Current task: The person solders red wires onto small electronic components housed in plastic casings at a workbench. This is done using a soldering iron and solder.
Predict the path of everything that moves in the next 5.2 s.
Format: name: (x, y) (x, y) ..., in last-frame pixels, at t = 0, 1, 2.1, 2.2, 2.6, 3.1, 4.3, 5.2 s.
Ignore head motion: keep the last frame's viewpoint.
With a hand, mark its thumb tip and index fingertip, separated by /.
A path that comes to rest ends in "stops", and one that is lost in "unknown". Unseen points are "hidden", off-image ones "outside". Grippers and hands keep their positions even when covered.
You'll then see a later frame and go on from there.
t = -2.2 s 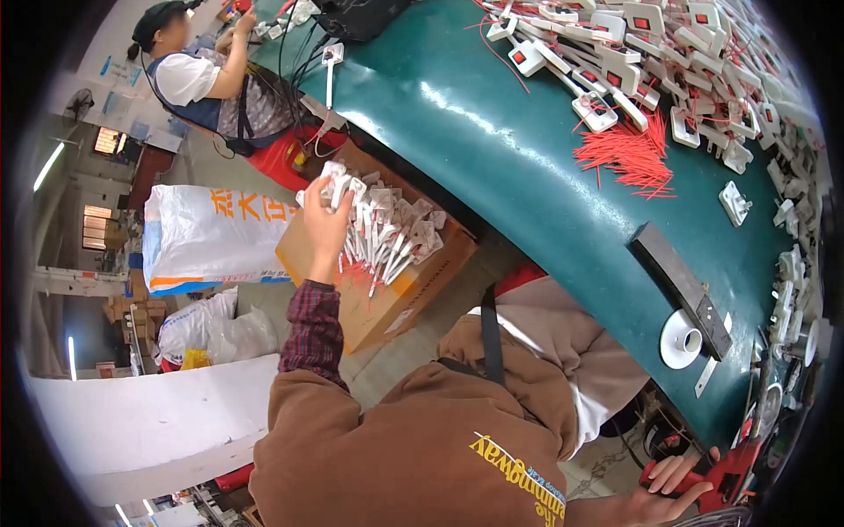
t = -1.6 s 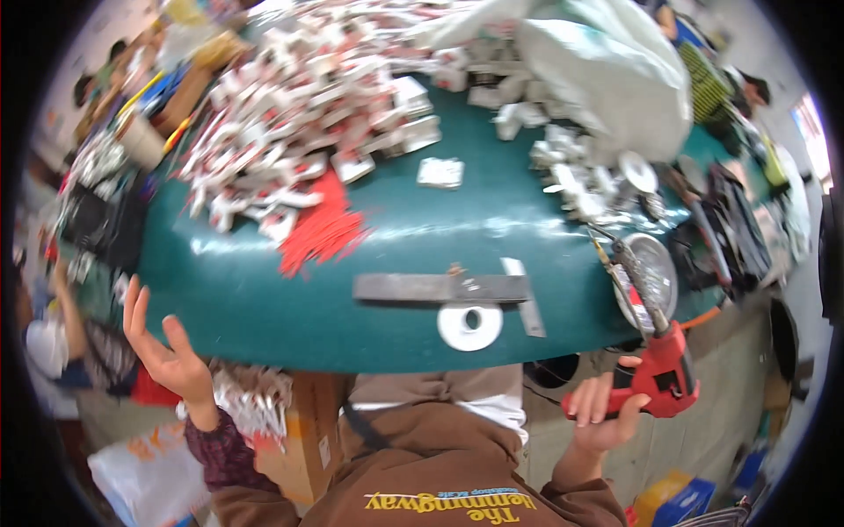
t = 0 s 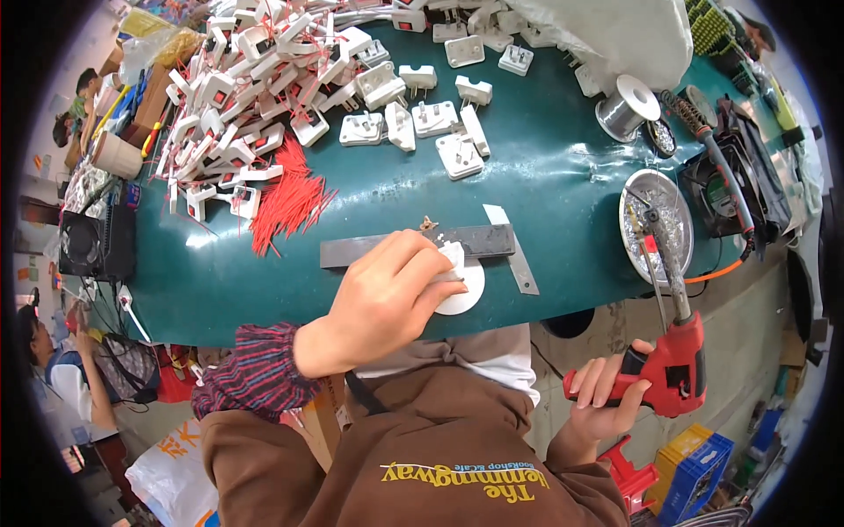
red soldering gun: (675, 365) (666, 379) (664, 376) (661, 371) (670, 371) (665, 364) (649, 369) (561, 368)
white plug base: (450, 261) (437, 268) (454, 287) (452, 284) (447, 289) stops
white switch housing with red wires: hidden hidden hidden hidden (189, 203) (188, 206) (231, 308) (434, 392)
left hand: (452, 286)/(436, 272) (438, 298)/(432, 293) (434, 322)/(440, 296) (435, 320)/(442, 293) (290, 238)/(282, 229) (202, 205)/(187, 201) (221, 279)/(227, 291) (453, 371)/(450, 365)
right hand: (652, 385)/(637, 336) (640, 396)/(629, 345) (637, 396)/(625, 346) (635, 392)/(621, 341) (646, 377)/(640, 337) (637, 373)/(630, 331) (623, 387)/(611, 338) (474, 361)/(475, 356)

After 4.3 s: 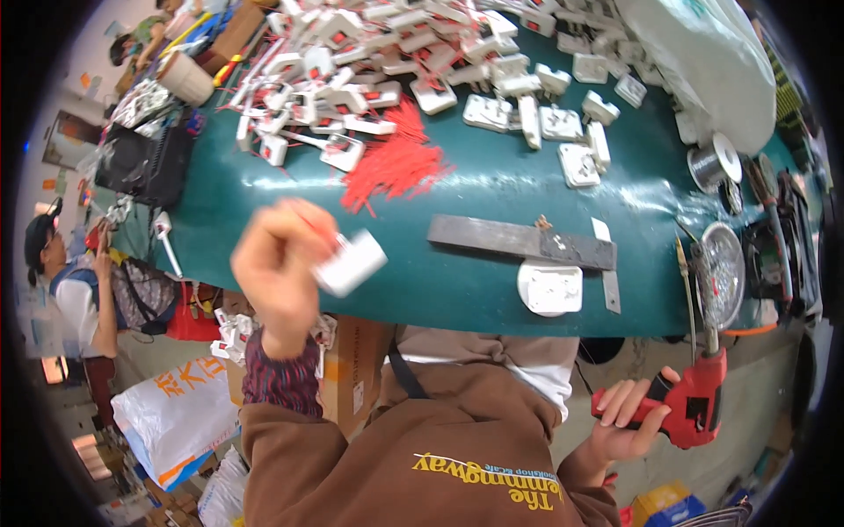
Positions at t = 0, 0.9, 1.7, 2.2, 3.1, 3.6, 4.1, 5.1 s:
red soldering gun: (694, 399) (627, 384) (730, 394) (741, 364) (750, 375) (743, 368) (740, 360) (753, 368)
white switch housing with red wires: (348, 263) (534, 389) (552, 328) (549, 324) (553, 327) stops
left hand: (314, 226)/(316, 242) (535, 370)/(536, 364) (549, 297)/(543, 291) stops
right hand: (669, 412)/(668, 366) (549, 364)/(554, 359) (710, 463)/(684, 388) (732, 428)/(713, 367) (714, 428)/(729, 394) (716, 389)/(729, 375) (714, 419)/(722, 372) (742, 425)/(705, 377)

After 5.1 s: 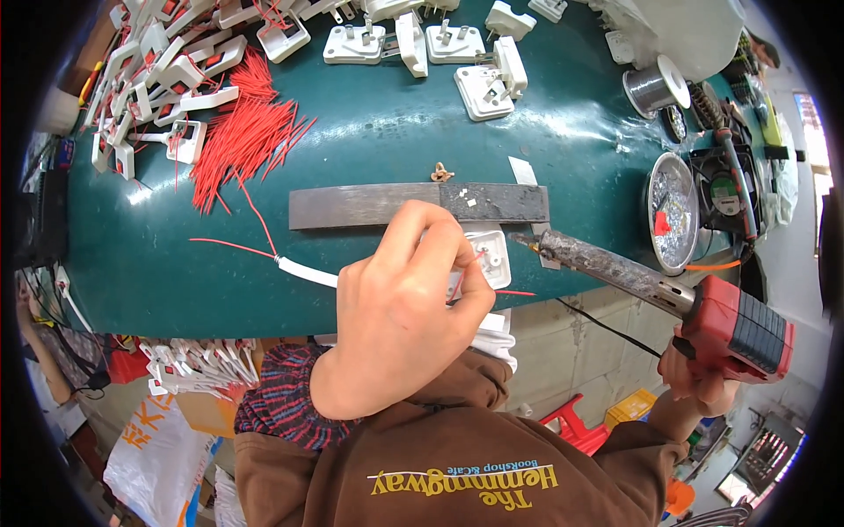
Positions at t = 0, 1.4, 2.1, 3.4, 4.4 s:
red soldering gun: (732, 329) (659, 313) (641, 321) (643, 447) (642, 453)
white switch housing with red wires: (488, 327) (478, 325) (461, 319) (473, 318) (471, 324)
left hand: (466, 268)/(456, 267) (471, 312)/(485, 300) (461, 277)/(458, 271) (452, 269)/(457, 266) (454, 273)/(455, 266)
right hand: (725, 396)/(674, 334) (587, 338)/(589, 280) (530, 339)/(536, 318) (581, 505)/(581, 468) (570, 482)/(588, 476)

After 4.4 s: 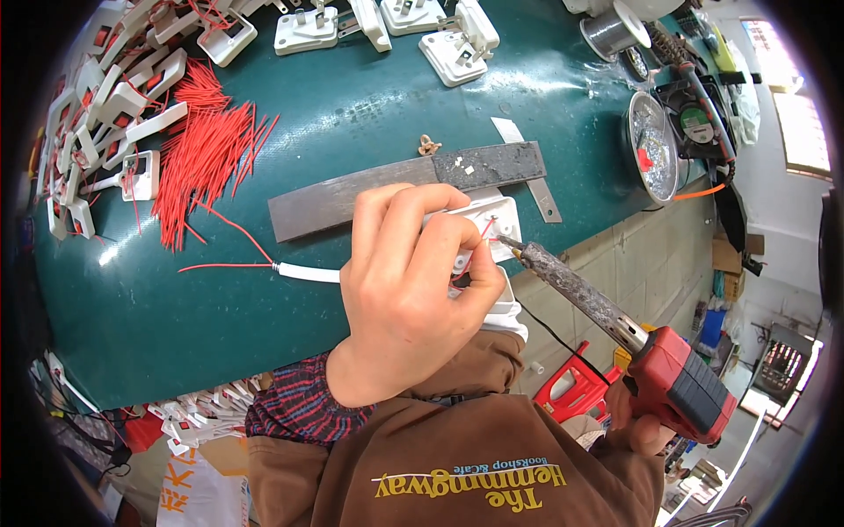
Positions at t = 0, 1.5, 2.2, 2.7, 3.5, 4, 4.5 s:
red soldering gun: (677, 382) (660, 171) (643, 166) (651, 188) (657, 194) (656, 197) (658, 202)
white plug base: (485, 229) (474, 228) (168, 411) hidden hidden hidden hidden
white switch housing with red wires: (493, 295) (478, 286) (173, 430) hidden hidden hidden hidden
white plug base: (369, 21) (369, 21) (369, 21) (369, 21) (471, 191) (460, 208) (475, 218)
left hand: (462, 247)/(465, 239) (435, 284)/(485, 222) (186, 402)/(165, 414) (111, 325)/(69, 307) (433, 221)/(449, 203) (415, 218)/(422, 224) (364, 239)/(386, 189)
right hand: (618, 427)/(630, 417) (673, 210)/(587, 141) (647, 184)/(587, 132) (651, 213)/(595, 155) (650, 227)/(598, 160) (649, 231)/(594, 161) (649, 223)/(605, 164)

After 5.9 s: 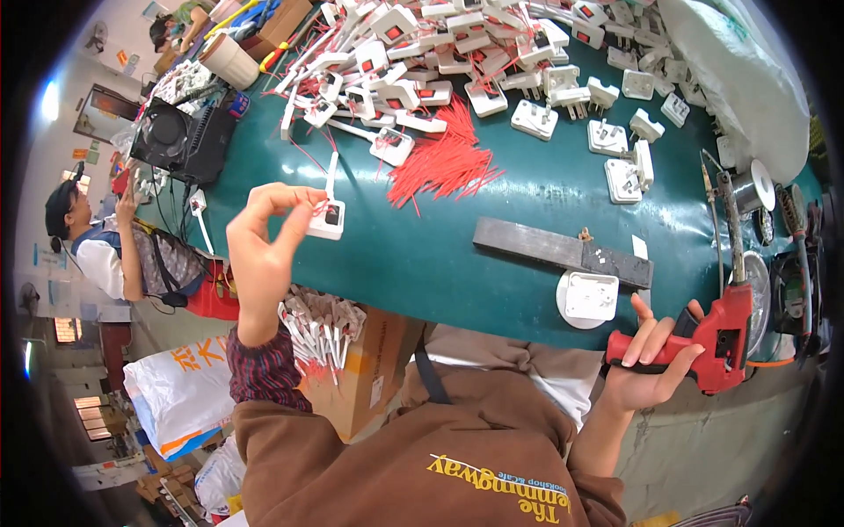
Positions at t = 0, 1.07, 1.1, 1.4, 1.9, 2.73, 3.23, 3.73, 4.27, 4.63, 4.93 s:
red soldering gun: (721, 340) (728, 375) (727, 382) (731, 427) (759, 413) (770, 372) (764, 369) (765, 371) (763, 377) (776, 377) (768, 368)
white switch housing with red wires: (326, 219) (533, 353) (540, 353) (551, 330) (585, 354) (589, 354) (590, 352) stops
left hand: (303, 200)/(311, 200) (555, 317)/(557, 311) (563, 316)/(566, 309) (578, 303)/(572, 300) (579, 308)/(575, 306) (577, 309)/(577, 303) (579, 309)/(579, 299) unknown
right hand: (704, 348)/(694, 295) (703, 413)/(690, 331) (703, 427)/(691, 343) (705, 459)/(659, 451) (748, 466)/(726, 413) (769, 423)/(740, 384) (762, 421)/(738, 366) (760, 427)/(740, 369) (755, 437)/(740, 377) (768, 436)/(737, 384) (765, 419)/(729, 378)

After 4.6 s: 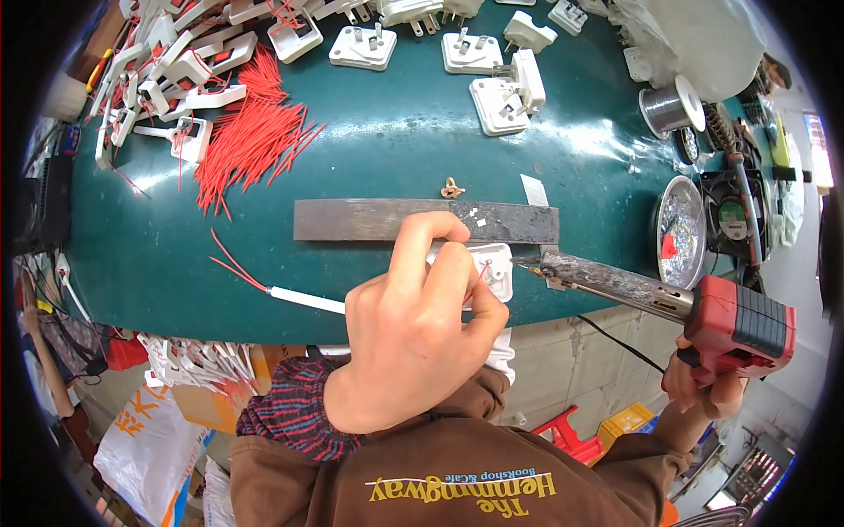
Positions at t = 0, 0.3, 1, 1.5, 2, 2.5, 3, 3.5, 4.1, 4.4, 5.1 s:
red soldering gun: (736, 327) (725, 317) (734, 318) (689, 317) (639, 301) (622, 326) (676, 427) (640, 445) (648, 461) (652, 452) (654, 451)
white switch housing with red wires: (493, 348) (492, 344) (491, 345) (452, 323) (453, 333) (452, 332) (456, 333) (473, 337) (477, 341) hidden hidden
left hand: (467, 287)/(459, 281) (465, 285)/(459, 280) (465, 283)/(456, 281) (461, 278)/(452, 281) (467, 310)/(467, 288) (460, 302)/(461, 293) (467, 291)/(459, 284) stops
right hand: (735, 394)/(686, 330) (730, 378)/(676, 324) (738, 379)/(680, 328) (643, 352)/(615, 278) (575, 323)/(566, 256) (512, 345)/(511, 299) (631, 467)/(634, 371) (602, 507)/(587, 437) (620, 511)/(600, 446) (607, 520)/(595, 452) (612, 510)/(592, 452)

